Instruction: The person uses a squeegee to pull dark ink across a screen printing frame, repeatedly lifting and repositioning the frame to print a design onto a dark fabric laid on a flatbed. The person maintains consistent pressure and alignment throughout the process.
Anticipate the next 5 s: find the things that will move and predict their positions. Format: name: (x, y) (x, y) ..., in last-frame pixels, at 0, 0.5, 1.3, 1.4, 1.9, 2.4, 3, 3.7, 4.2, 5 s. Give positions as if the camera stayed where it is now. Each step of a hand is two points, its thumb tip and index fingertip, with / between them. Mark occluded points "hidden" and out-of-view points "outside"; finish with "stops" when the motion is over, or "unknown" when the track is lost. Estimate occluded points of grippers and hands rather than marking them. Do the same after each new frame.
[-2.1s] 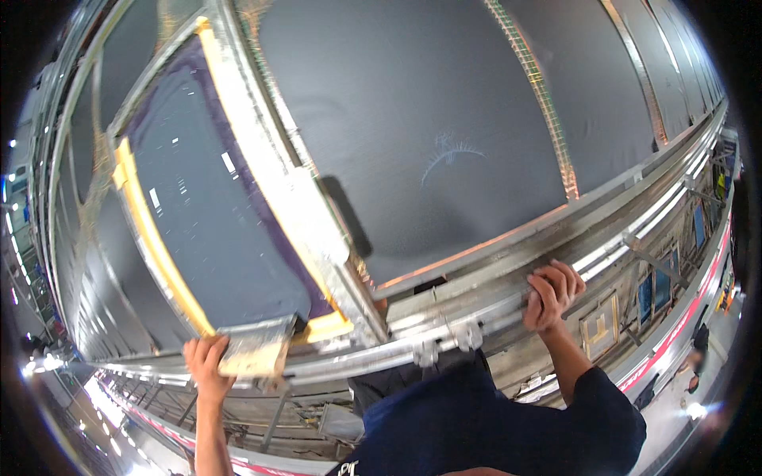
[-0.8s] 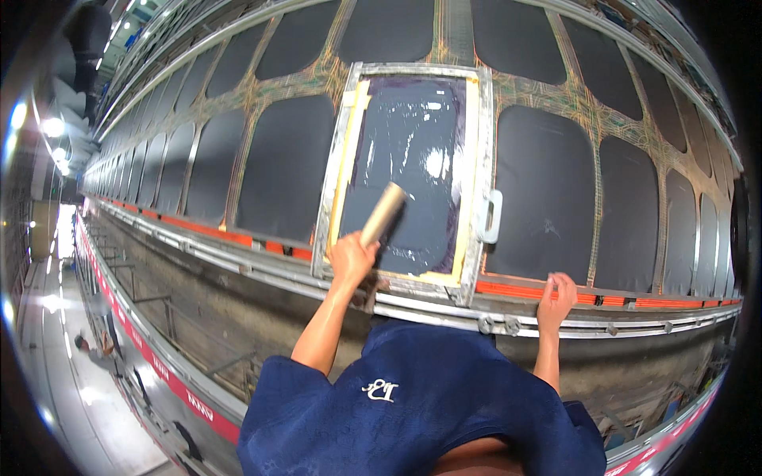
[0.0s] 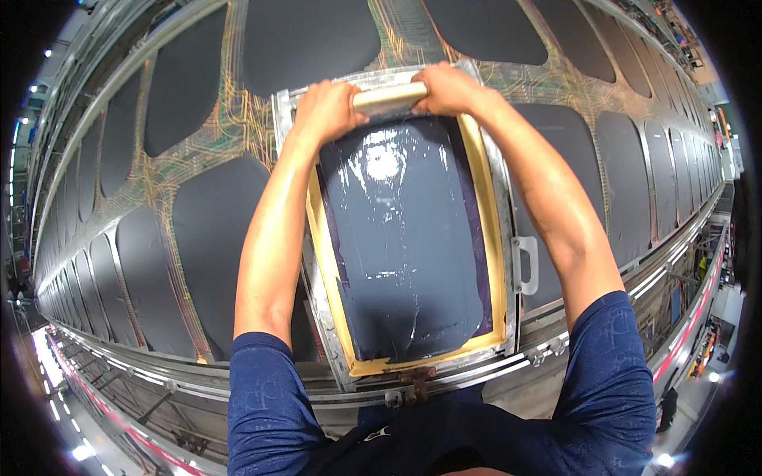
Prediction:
wooden-handled squeegee: (388, 99) (411, 197) (404, 187) (400, 152) (390, 122) (431, 324) (430, 322) (282, 371) (250, 281) (218, 148)
metal screen printing frame with yellow tape: (399, 226) (399, 226) (399, 226) (399, 226) (399, 226) (399, 226) (403, 203) (265, 239) (267, 245) (258, 257)
left hand: (362, 119)/(359, 99) (385, 213)/(380, 195) (376, 206)/(372, 188) (371, 169)/(366, 151) (366, 142)/(361, 125) (401, 334)/(407, 330) (399, 334)/(404, 321) (261, 380)/(258, 371) (225, 291)/(225, 278) (206, 171)/(202, 153)
right hand: (418, 109)/(418, 92) (443, 203)/(443, 189) (438, 193)/(441, 179) (433, 159)/(435, 144) (423, 130)/(422, 115) (458, 324)/(457, 306) (525, 205)/(530, 208) (351, 243)/(361, 240) (352, 259)/(368, 255) (243, 154)/(247, 137)

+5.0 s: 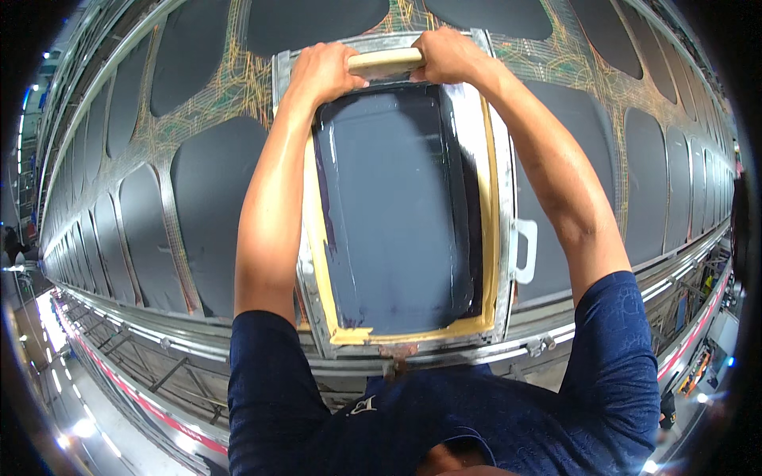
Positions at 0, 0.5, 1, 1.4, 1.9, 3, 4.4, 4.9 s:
wooden-handled squeegee: (385, 62) (418, 284) (405, 132) (389, 48) (410, 197) (331, 295) (215, 124) (224, 164)
metal screen printing frame with yellow tape: (395, 196) (395, 196) (395, 196) (395, 196) (395, 196) (317, 184) (250, 209) (250, 209)
left hand: (362, 84)/(356, 63) (393, 293)/(390, 283) (377, 148)/(372, 132) (367, 69)/(362, 48) (384, 213)/(379, 199) (302, 303)/(304, 292) (205, 142)/(200, 130) (213, 183)/(208, 169)
right hand: (417, 76)/(422, 61) (448, 282)/(448, 273) (437, 143)/(443, 129) (421, 61)/(419, 45) (441, 205)/(443, 190) (437, 193)/(442, 195) (230, 132)/(234, 110) (246, 168)/(250, 157)

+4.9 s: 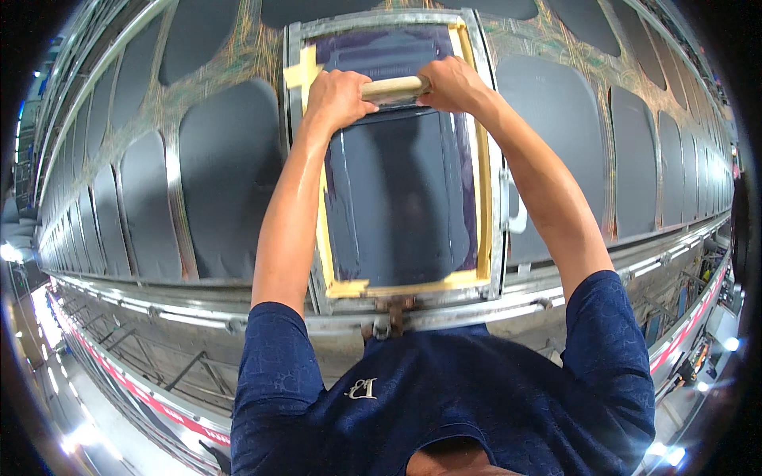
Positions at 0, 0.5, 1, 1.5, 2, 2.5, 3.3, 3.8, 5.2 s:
wooden-handled squeegee: (393, 90) (413, 241) (378, 38) (391, 80) (419, 245) (414, 257) (259, 289) (231, 121) (232, 171)
metal screen printing frame with yellow tape: (398, 152) (398, 152) (398, 152) (398, 152) (398, 152) (402, 141) (260, 164) (252, 175) (252, 175)
left hand: (375, 109)/(367, 93) (389, 250)/(386, 239) (363, 56)/(353, 37) (372, 95)/(366, 82) (387, 255)/(387, 242) (377, 269)/(384, 254) (237, 293)/(236, 286) (210, 134)/(211, 122) (217, 184)/(214, 174)
right hand: (422, 100)/(427, 89) (446, 242)/(446, 238) (410, 47)/(410, 37) (420, 88)/(420, 75) (441, 230)/(447, 203) (524, 143)/(528, 148) (332, 162)/(345, 159) (246, 124)/(259, 99) (256, 171)/(258, 162)

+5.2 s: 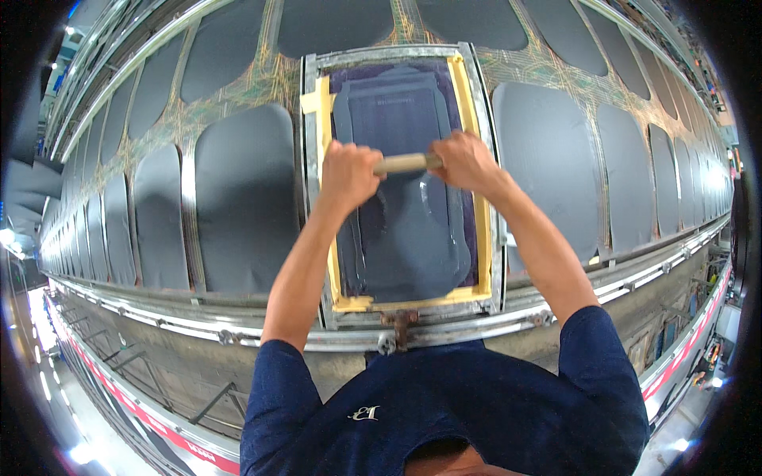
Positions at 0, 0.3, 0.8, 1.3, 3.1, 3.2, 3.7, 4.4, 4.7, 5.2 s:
wooden-handled squeegee: (405, 164) (387, 71) (397, 105) (424, 261) (245, 137) (235, 119) (239, 134) (244, 212) (238, 109) (243, 131)
left hand: (381, 176)/(377, 165) (368, 85)/(361, 69) (379, 121)/(372, 107) (390, 270)/(392, 260) (221, 152)/(225, 139) (223, 131)/(222, 120) (227, 152)/(225, 140) (229, 219)/(225, 211) (224, 126)/(223, 114) (230, 147)/(229, 133)
right hand: (436, 169)/(440, 160) (414, 79)/(415, 69) (423, 114)/(423, 102) (447, 241)/(456, 213) (277, 140)/(288, 118) (248, 119)/(254, 97) (258, 141)/(262, 128) (263, 215)/(267, 205) (255, 117)/(259, 104) (258, 138)/(263, 126)

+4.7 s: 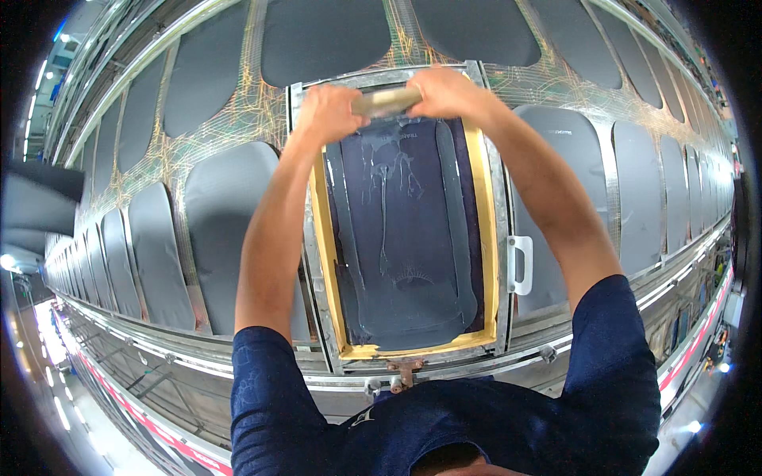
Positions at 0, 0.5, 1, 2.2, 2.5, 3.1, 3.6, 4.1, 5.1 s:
wooden-handled squeegee: (386, 102) (396, 132) (426, 310) (274, 345) (268, 336) (226, 152) (237, 179) (268, 318) (236, 165)
metal screen printing frame with yellow tape: (399, 212) (399, 212) (399, 212) (257, 224) (266, 222) (256, 236) stops
left hand: (365, 122)/(358, 105) (376, 150)/(370, 131) (400, 318)/(398, 311) (255, 352)/(254, 344) (249, 338)/(249, 333) (216, 166)/(212, 156) (224, 197)/(221, 185) (250, 322)/(246, 316) (223, 184)/(219, 170)
right hand: (413, 116)/(415, 102) (421, 145)/(425, 130) (445, 312)/(451, 283) (337, 230)/(348, 226) (345, 232)/(355, 230) (236, 160)/(241, 137) (258, 189)/(261, 176) (285, 322)/(287, 316) (256, 176)/(261, 162)

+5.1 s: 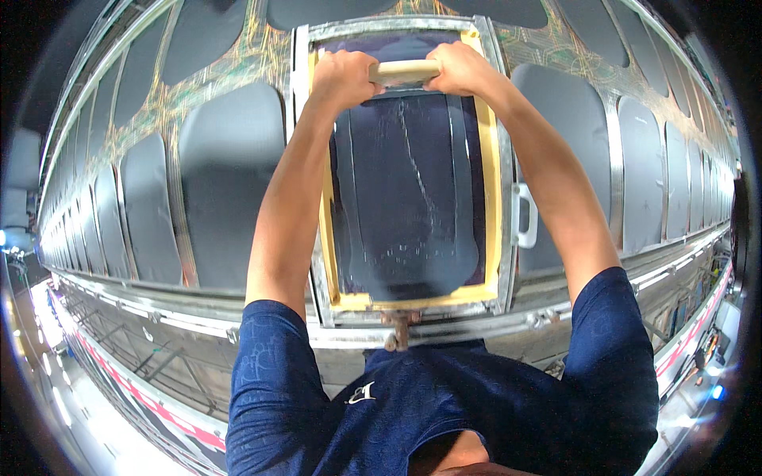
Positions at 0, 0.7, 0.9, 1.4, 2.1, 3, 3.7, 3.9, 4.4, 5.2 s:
wooden-handled squeegee: (402, 74) (429, 269) (428, 271) (276, 291) (238, 211) (234, 129) (231, 173) (225, 95) (230, 100) (256, 271)
metal screen printing frame with yellow tape: (402, 164) (411, 158) (410, 159) (269, 171) (255, 178) (249, 185) (249, 185) (249, 185) (249, 185) (272, 172)
left hand: (380, 92)/(373, 76) (394, 270)/(393, 267) (393, 276)/(392, 273) (254, 298)/(254, 293) (215, 216)/(216, 209) (220, 149)/(215, 134) (217, 187)/(209, 176) (212, 117)/(206, 103) (217, 122)/(212, 104) (237, 273)/(230, 271)
right hand: (429, 91)/(435, 78) (526, 161)/(536, 157) (529, 161)/(533, 162) (373, 167)/(383, 167) (332, 177)/(347, 173) (251, 137)/(255, 123) (249, 181)/(254, 164) (244, 103)/(248, 87) (248, 108)/(251, 93) (351, 168)/(370, 166)

